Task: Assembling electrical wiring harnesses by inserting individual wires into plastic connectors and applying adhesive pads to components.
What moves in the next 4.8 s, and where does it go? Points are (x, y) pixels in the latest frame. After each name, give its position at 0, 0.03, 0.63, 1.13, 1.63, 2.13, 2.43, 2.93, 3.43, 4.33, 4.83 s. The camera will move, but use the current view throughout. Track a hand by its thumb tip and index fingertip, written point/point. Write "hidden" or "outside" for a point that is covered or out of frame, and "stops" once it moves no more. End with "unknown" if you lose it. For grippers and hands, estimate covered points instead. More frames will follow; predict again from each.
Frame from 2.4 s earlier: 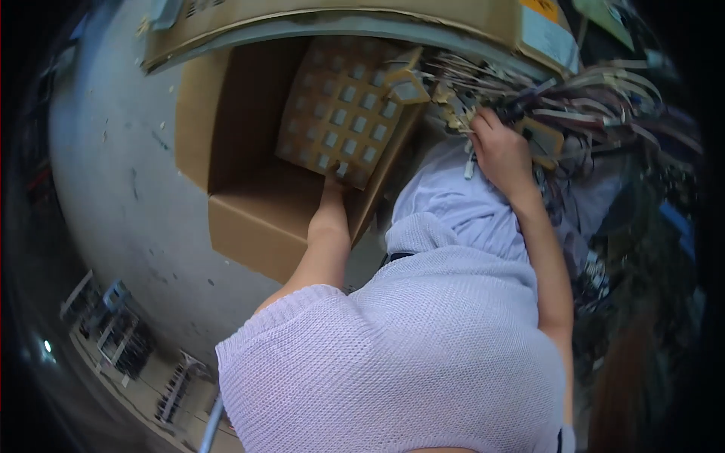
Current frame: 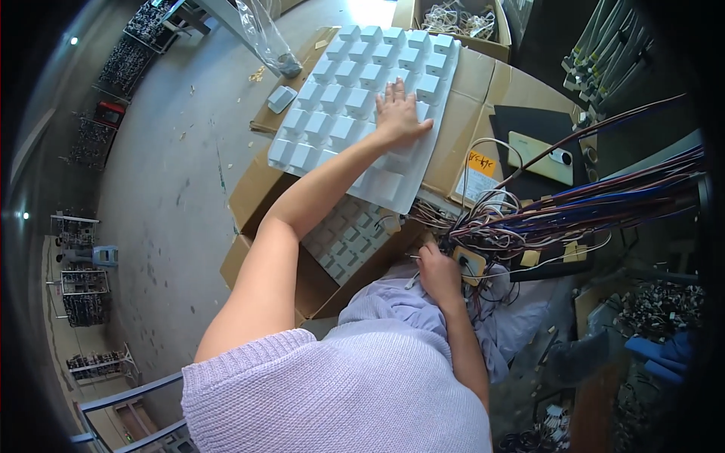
white plastic compartment tray: (365, 111) (367, 110) (382, 104) stops
white housing with yellow adhesive rim: (387, 185) (389, 183) (408, 171) (395, 166) (471, 295) (538, 300) (538, 292) (540, 304) (537, 313) (530, 322) (536, 317)
red and white wire with black terminals: hidden hidden hidden (561, 246) (561, 246) (571, 317) (573, 326) (582, 321) (591, 329) (587, 361) (584, 329)
left hand: (431, 123)/(410, 92) (435, 121)/(414, 91) (399, 129)/(403, 104) (392, 129)/(400, 105) (397, 144)/(396, 118) (519, 323)/(534, 297) (526, 315)/(541, 290) (527, 330)/(542, 302) (521, 338)/(540, 311) (517, 343)/(524, 319) (521, 342)/(533, 317)
right hand: (421, 261)/(423, 259) (421, 260)/(424, 259) (403, 207)/(413, 185) (400, 186)/(405, 172) (421, 318)/(496, 271) (548, 354)/(564, 315) (560, 351)/(569, 326) (550, 333)/(562, 327) (542, 339)/(554, 334) (534, 353)/(541, 339) (542, 347)/(547, 337)

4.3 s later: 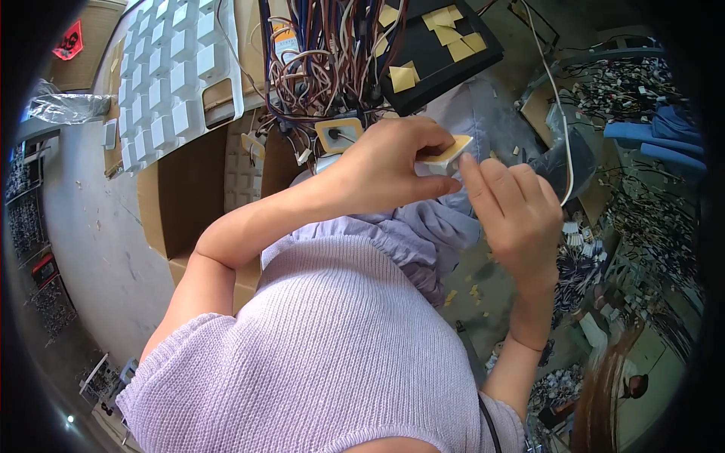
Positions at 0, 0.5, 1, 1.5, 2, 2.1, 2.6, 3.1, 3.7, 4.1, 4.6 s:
white housing with yellow adhesive rim: (444, 155) (450, 145) (451, 145) (445, 158) (503, 171) (492, 170) (519, 147) (513, 161) (522, 145) (537, 177) (528, 157)
red and white wire with black terminals: (570, 170) (541, 134) (549, 154) (526, 139) (470, 167) (464, 130) (512, 130) (504, 137) (499, 200) (484, 179) (479, 174)
left hand: (450, 191)/(441, 156) (455, 186)/(450, 147) (457, 180)/(442, 153) (439, 171)/(453, 157) (458, 155)/(464, 153) (465, 154)/(472, 151) (464, 153)/(470, 143) (437, 81)/(496, 146) (441, 89)/(520, 159) (449, 142)/(490, 165) (462, 183)/(490, 164)
right hand: (483, 191)/(477, 168) (487, 179)/(482, 163) (480, 161)/(478, 151) (477, 175)/(496, 150) (483, 191)/(522, 132) (486, 171)/(503, 146) (501, 163)/(505, 168) (496, 181)/(503, 186) (488, 170)/(498, 174) (527, 182)/(531, 177) (506, 177)/(511, 177)

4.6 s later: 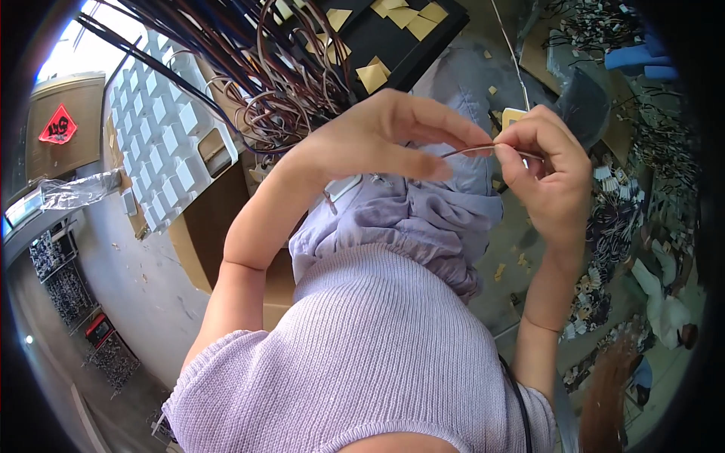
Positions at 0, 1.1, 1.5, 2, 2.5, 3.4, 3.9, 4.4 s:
white housing with yellow adhesive rim: (515, 125) (463, 93) (468, 59) (466, 54) (454, 82) (447, 78) (464, 87) (483, 87)
red and white wire with black terminals: (485, 147) (420, 82) (405, 76) (408, 79) (424, 86) (450, 86) (404, 119) (391, 118)
black foam adhesive pad: hidden hidden hidden hidden (429, 7) (438, 113) (431, 119) (419, 118)
left hand: (448, 177)/(480, 142) (383, 88)/(375, 81) (377, 82)/(370, 75) (378, 84)/(373, 74) (386, 96)/(380, 91) (416, 122)/(412, 119) (425, 135)/(415, 106) (402, 132)/(405, 107)
right hand: (501, 151)/(506, 150) (334, 17)/(343, 13) (342, 22)/(342, 16) (343, 23)/(338, 19) (444, 10)/(443, 1) (441, 118)/(462, 90) (439, 122)/(449, 110) (427, 132)/(428, 108)

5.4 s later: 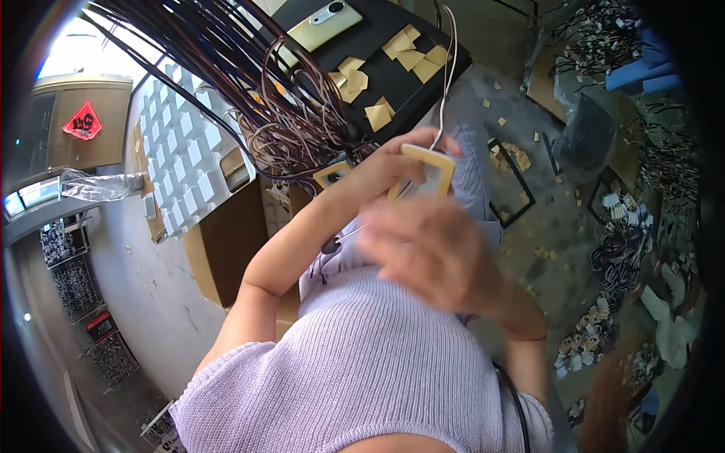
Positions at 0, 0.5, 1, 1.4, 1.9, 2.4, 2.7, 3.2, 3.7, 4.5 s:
white housing with yellow adhesive rim: (424, 177) (402, 242) (404, 259) (402, 234) (402, 287) (406, 299) (403, 303) (406, 273) (392, 172) (426, 143)
red and white wire with black terminals: (441, 119) (475, 206) (439, 230) (462, 189) (497, 215) (496, 216) (499, 215) (449, 243) (457, 92) (439, 70)
black foam adhesive pad: (331, 246) (349, 264) (355, 275) (399, 222) (412, 248) (424, 277) (423, 280) (421, 246) (392, 127) (427, 121)
left hand: (426, 183)/(455, 150) (413, 250)/(446, 207) (421, 262)/(442, 225) (415, 217)/(437, 207) (416, 281)/(445, 234) (413, 309)/(445, 254) (411, 312)/(443, 258) (415, 268)/(440, 202) (403, 161)/(415, 114) (424, 124)/(437, 103)
right hand: (381, 272)/(374, 243) (499, 203)/(504, 197) (451, 226)/(449, 223) (491, 178)/(491, 177) (442, 276)/(436, 260) (442, 265)/(443, 261) (439, 266)/(440, 261) (442, 255)/(439, 241) (465, 149)/(495, 127) (430, 211)/(430, 184)

